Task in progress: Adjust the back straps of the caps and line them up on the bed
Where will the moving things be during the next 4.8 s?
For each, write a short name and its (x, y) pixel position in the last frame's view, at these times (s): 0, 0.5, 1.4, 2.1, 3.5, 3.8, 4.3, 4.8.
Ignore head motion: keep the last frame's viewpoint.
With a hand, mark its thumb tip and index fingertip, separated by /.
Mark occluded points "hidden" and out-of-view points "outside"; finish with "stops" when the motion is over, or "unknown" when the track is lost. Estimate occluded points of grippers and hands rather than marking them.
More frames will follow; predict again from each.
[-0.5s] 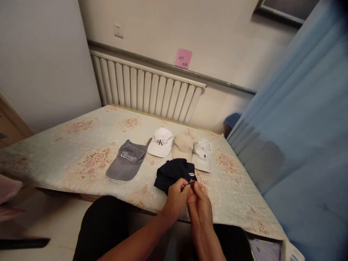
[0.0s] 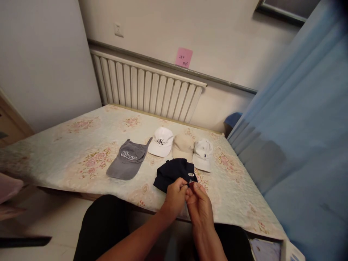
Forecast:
black baseball cap: (174, 172) (174, 172) (174, 172) (172, 172) (162, 213) stops
left hand: (187, 187)/(189, 189) (187, 186)/(188, 189) (187, 187)/(187, 190) (186, 186)/(186, 190) (173, 187)/(178, 185) (168, 183)/(172, 180) (167, 192)/(168, 182) (168, 191)/(169, 188)
right hand: (193, 184)/(195, 185) (193, 184)/(194, 185) (192, 185)/(194, 186) (192, 184)/(192, 187) (174, 183)/(175, 181) (170, 188)/(171, 183) (173, 188)/(175, 186) (172, 188)/(175, 188)

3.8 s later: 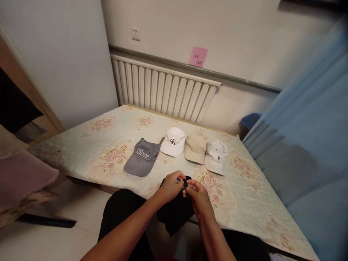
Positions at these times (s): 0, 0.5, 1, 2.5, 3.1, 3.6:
black baseball cap: (176, 210) (176, 211) (176, 212) (186, 188) (183, 183) (179, 192)
left hand: (182, 182)/(186, 180) (182, 191)/(183, 182) (183, 190)/(184, 187) (173, 156)/(175, 153) (175, 166)/(177, 161) (178, 189)/(181, 179)
right hand: (185, 187)/(186, 182) (188, 188)/(190, 186) (187, 187)/(190, 187) (214, 148)/(216, 147) (214, 154)/(216, 153) (185, 183)/(186, 183)

